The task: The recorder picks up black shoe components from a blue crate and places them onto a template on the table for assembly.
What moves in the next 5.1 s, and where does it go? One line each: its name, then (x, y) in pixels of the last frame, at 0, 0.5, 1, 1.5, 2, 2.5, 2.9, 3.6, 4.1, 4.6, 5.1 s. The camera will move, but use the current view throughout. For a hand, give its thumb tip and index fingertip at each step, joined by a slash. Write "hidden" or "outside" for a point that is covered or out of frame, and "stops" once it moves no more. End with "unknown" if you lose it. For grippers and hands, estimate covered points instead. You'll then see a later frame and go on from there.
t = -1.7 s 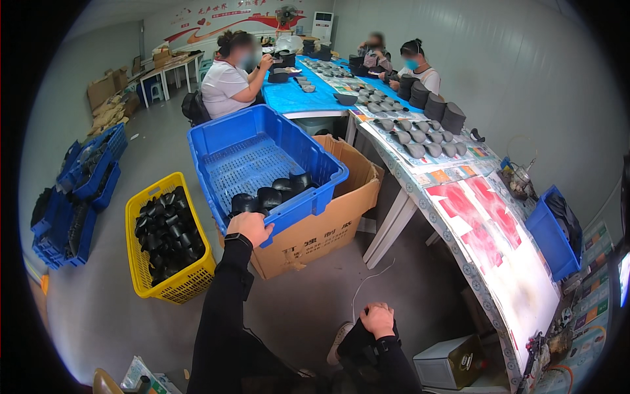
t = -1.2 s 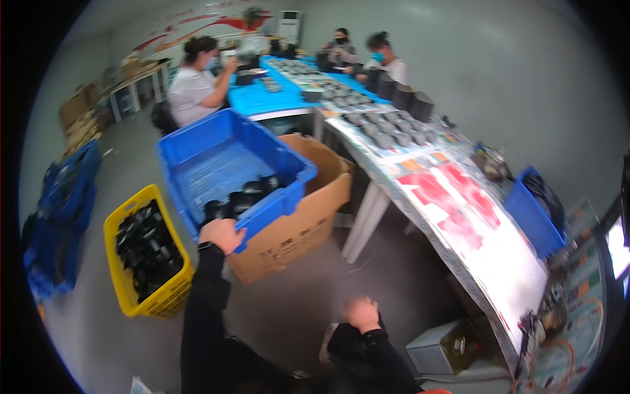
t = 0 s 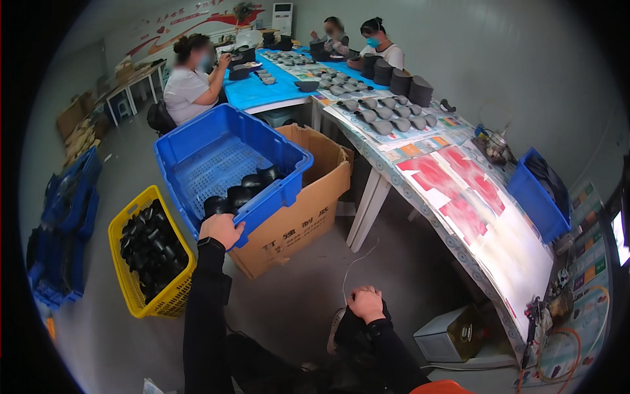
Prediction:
black shoe toe cap: hidden hidden hidden hidden hidden hidden hidden (329, 129) (427, 126) (463, 162) (453, 173)
black shoe toe cap: hidden hidden hidden hidden hidden hidden hidden (325, 125) (426, 122) (422, 116) (410, 119)
left hand: (242, 223)/(233, 225) (244, 223)/(236, 224) (231, 217)/(226, 216) (222, 241)/(219, 247) (218, 262)/(222, 259) (233, 239)/(216, 230) (229, 239)/(211, 232) (317, 113)/(318, 120) (416, 105)/(420, 114) (412, 102)/(412, 110) (404, 113)/(403, 115)
right hand: (350, 299)/(354, 296) (352, 300)/(356, 297) (355, 300)/(358, 298) (332, 285)/(333, 284) (291, 218)/(293, 220) (299, 221)/(301, 223) (312, 214)/(314, 219) (330, 126)/(339, 137) (438, 132)/(446, 140) (473, 166)/(475, 170) (461, 174)/(462, 179)

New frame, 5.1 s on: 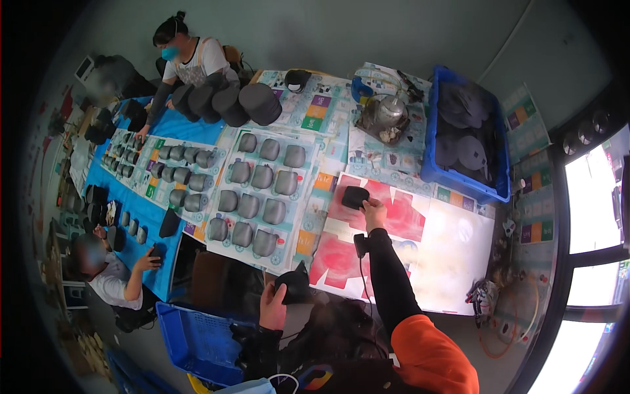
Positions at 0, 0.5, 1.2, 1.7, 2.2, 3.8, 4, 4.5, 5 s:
black shoe toe cap: (293, 285) (330, 261) (386, 207) stops
black shoe toe cap: hidden hidden (317, 282) (340, 268) (392, 229) (413, 216) stops
black shoe toe cap: hidden hidden hidden hidden (334, 268) (439, 224) stops
black shoe toe cap: (292, 287) (332, 269) (318, 284) (342, 269) (340, 271) (342, 279) (335, 262) (343, 227) (349, 227)
left hand: (284, 287)/(284, 285) (321, 271)/(320, 265) (302, 273)/(312, 269) (325, 268)/(336, 257) (330, 266)/(334, 259) (332, 276)/(334, 272) (325, 260)/(325, 257) (338, 224)/(331, 222) (273, 294)/(264, 293)
right hand: (363, 200)/(367, 197) (345, 252)/(337, 255) (388, 206)/(392, 206) (372, 229)/(373, 225) (398, 231)/(400, 231) (440, 222)/(447, 225) (450, 234)/(458, 228) (455, 295)/(456, 293) (397, 272)/(395, 268)

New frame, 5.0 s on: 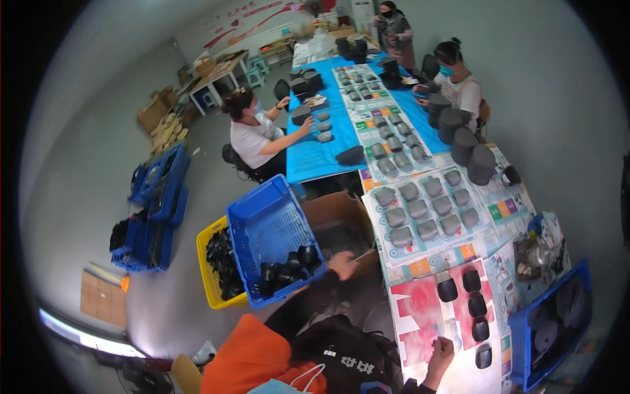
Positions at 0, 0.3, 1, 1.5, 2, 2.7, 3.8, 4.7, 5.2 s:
black shoe toe cap: hidden hidden hidden hidden hidden hidden (260, 256) (280, 275) (292, 279)
stack of black shoe toe caps: hidden hidden hidden hidden hidden hidden (260, 258) (279, 277) (292, 280)
left hand: (357, 264)/(352, 257) (269, 289)/(254, 287) (293, 278)/(277, 274) (291, 277)/(284, 264) (296, 279)/(293, 267) (301, 281)/(301, 274) (258, 253)/(267, 242) (277, 270)/(288, 261) (290, 273)/(301, 268)
right hand: (438, 342)/(440, 339) (413, 314)/(413, 311) (370, 303)/(375, 303) (360, 302)/(367, 302) (356, 303)/(363, 304) (349, 303)/(356, 304) (262, 289)/(266, 254) (291, 305)/(288, 282) (296, 303)/(295, 283)

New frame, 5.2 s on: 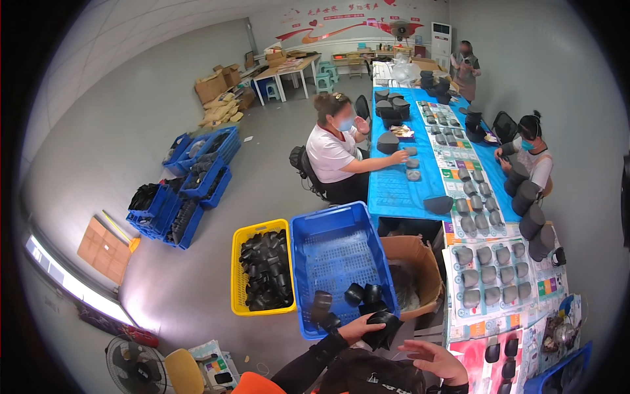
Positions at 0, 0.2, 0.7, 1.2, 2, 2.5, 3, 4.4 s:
black shoe toe cap: (381, 329) (382, 329) (387, 329) (361, 295) (354, 299) (387, 321) (436, 337) (479, 384)
stack of black shoe toe caps: (380, 330) (381, 330) (385, 330) (360, 296) (353, 300) (386, 322) (429, 334) (421, 343)
left hand: (384, 325)/(389, 319) (385, 325)/(390, 320) (389, 323)/(394, 319) (355, 293)/(364, 291) (345, 296)/(353, 294) (386, 312)/(398, 315) (418, 330)/(423, 337) (419, 342)/(422, 337)
right hand: (412, 364)/(407, 342) (413, 363)/(408, 342) (416, 360)/(411, 339) (482, 328)/(468, 320) (480, 331)/(467, 324) (442, 333)/(447, 315) (433, 344)/(438, 333) (476, 388)/(475, 391)

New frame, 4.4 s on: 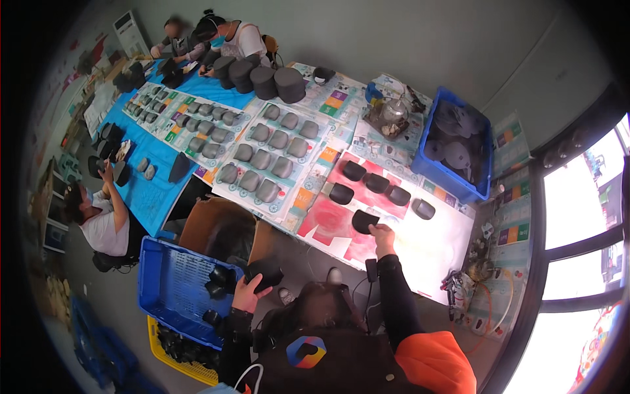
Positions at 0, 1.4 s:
black shoe toe cap: (365, 222) (361, 209)
black shoe toe cap: (266, 272) (386, 222)
stack of black shoe toe caps: (263, 274) (275, 259)
left hand: (258, 277)/(259, 269) (271, 258)/(270, 251)
right hand: (368, 226)/(373, 227) (391, 222)/(394, 225)

